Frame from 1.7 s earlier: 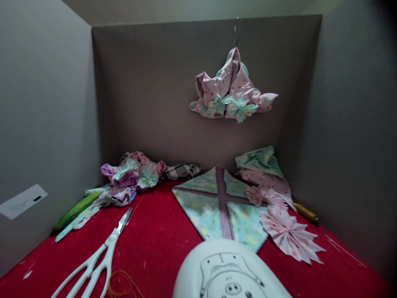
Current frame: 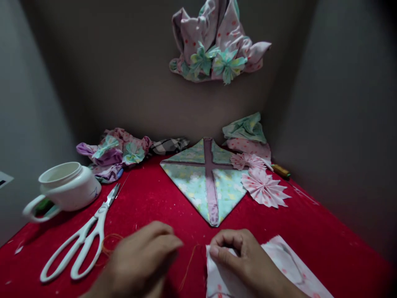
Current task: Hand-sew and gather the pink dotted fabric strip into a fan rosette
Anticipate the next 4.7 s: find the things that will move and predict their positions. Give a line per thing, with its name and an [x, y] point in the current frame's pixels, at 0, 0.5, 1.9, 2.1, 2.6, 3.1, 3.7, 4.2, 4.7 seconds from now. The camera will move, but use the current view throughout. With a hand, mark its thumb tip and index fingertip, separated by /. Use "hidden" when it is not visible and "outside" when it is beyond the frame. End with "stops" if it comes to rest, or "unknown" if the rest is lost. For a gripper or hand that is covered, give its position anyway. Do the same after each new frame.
pink dotted fabric strip: [273, 269] [277, 267] [265, 271] [263, 268] [259, 265] [263, 268] stops
needle with orange thread: [189, 263] [211, 246] hidden [134, 177] [195, 241] [195, 239] [195, 236] [200, 247] [200, 247]

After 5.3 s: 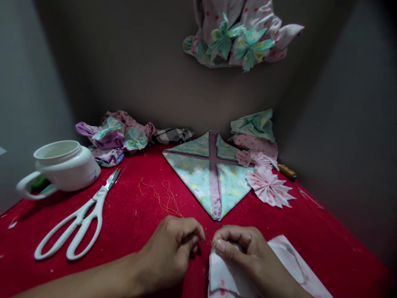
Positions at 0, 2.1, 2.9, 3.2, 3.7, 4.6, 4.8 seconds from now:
pink dotted fabric strip: [270, 267] [231, 270] [234, 271] [234, 269] [232, 268] [232, 278] [233, 281]
needle with orange thread: [205, 241] [146, 161] [197, 244] [161, 172] [176, 195] [209, 245] [210, 245]
left hand: [193, 242]/[203, 251] [135, 149]/[130, 146] [196, 256]/[189, 265] [163, 174]/[148, 180] unknown
right hand: [212, 242]/[214, 254] [211, 237]/[213, 250] [215, 233]/[214, 245] [214, 234]/[215, 245] [215, 232]/[217, 246] [216, 248]/[217, 256] [215, 249]/[215, 258]

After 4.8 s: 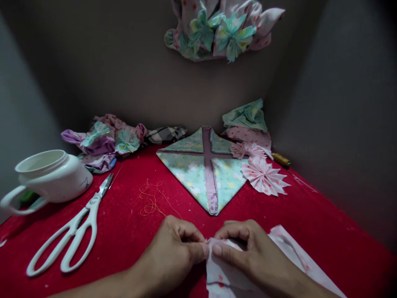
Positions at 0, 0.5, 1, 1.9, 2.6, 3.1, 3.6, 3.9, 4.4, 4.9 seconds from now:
pink dotted fabric strip: [231, 275] [234, 275] [233, 275] [234, 275] [226, 270] [231, 271] [235, 273] [237, 274] [240, 276] [242, 278]
needle with orange thread: [207, 242] [203, 238] [203, 237] [203, 237] [205, 238] [202, 246] [203, 248] [205, 251] stops
left hand: [210, 250]/[208, 261] [189, 238]/[193, 255] [190, 238]/[198, 254] [191, 244]/[194, 263] [197, 248]/[206, 255] [201, 252]/[209, 258] [205, 254]/[211, 258] [205, 257]/[215, 261] [215, 257]/[215, 261] [212, 257]/[213, 262]
right hand: [211, 245]/[213, 254] [214, 238]/[209, 248] [214, 239]/[209, 247] [214, 237]/[209, 246] [212, 244]/[207, 257] [214, 243]/[214, 250] [216, 244]/[214, 250] [216, 244]/[214, 251] [216, 247]/[213, 252] [222, 251]/[221, 254]

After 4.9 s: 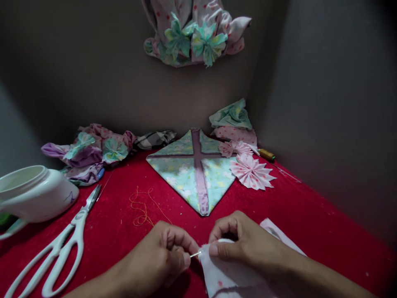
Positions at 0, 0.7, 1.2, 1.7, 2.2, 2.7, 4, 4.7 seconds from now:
pink dotted fabric strip: [231, 276] [230, 282] stops
left hand: [199, 259]/[203, 265] [198, 265]/[201, 269] [198, 266]/[204, 272] [197, 268]/[203, 273] [190, 272]/[205, 274] [201, 264]/[210, 270] [198, 266]/[208, 273] [201, 266]/[204, 270]
right hand: [212, 252]/[211, 255] [212, 259]/[210, 256] [212, 260]/[210, 264] [213, 260]/[211, 263] [209, 255]/[207, 263] [210, 253]/[208, 259] stops

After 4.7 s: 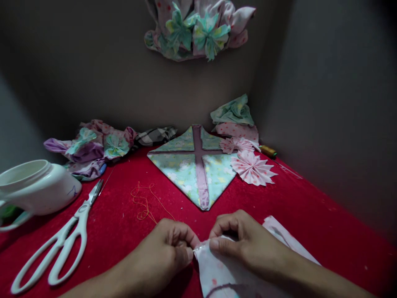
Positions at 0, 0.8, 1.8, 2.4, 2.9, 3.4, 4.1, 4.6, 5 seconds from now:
pink dotted fabric strip: [228, 273] [231, 276] [222, 286] [229, 288] [231, 292] [231, 292] [223, 278] [216, 267] [217, 267]
needle with orange thread: [197, 248] [202, 239] [184, 216] [106, 168] [182, 220] [125, 166] [197, 246] [190, 239] [179, 220]
left hand: [201, 257]/[205, 261] [205, 241]/[208, 229] [189, 205]/[185, 226] [117, 154]/[115, 150] [187, 226]/[169, 234] [128, 159]/[132, 164] [207, 257]/[199, 263] [193, 240]/[189, 250] [179, 218]/[187, 216]
right hand: [213, 244]/[209, 250] [206, 243]/[208, 249] [195, 263]/[200, 269] [208, 276]/[210, 283] [205, 273]/[209, 279] [203, 272]/[206, 275] [198, 261]/[204, 250] [206, 246]/[211, 253] [209, 245]/[210, 254]

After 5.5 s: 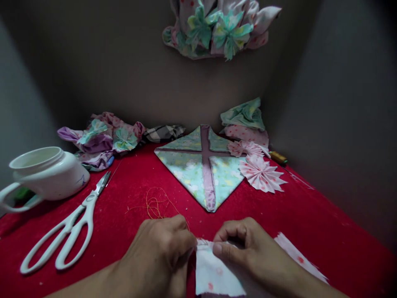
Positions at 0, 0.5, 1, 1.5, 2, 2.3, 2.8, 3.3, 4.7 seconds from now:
pink dotted fabric strip: [223, 273] [224, 274] [224, 274] [224, 280] [230, 280] [230, 280] [223, 276] [225, 276] [229, 282]
needle with orange thread: [198, 243] [200, 245] [201, 246] [203, 248] [202, 251] [203, 252] [203, 255] [201, 248] [209, 251]
left hand: [183, 252]/[181, 272] [186, 260]/[187, 272] [185, 259]/[188, 271] [200, 261]/[207, 276] [202, 262]/[211, 268] [202, 264]/[213, 268] [200, 264]/[205, 268] [203, 257]/[206, 264] [213, 258]/[207, 255]
right hand: [215, 249]/[214, 257] [213, 248]/[213, 256] [212, 247]/[213, 255] [213, 255]/[210, 258] [216, 254]/[217, 259] [214, 254]/[216, 258] [218, 258]/[213, 257] [216, 251]/[215, 255] [212, 257]/[215, 262]

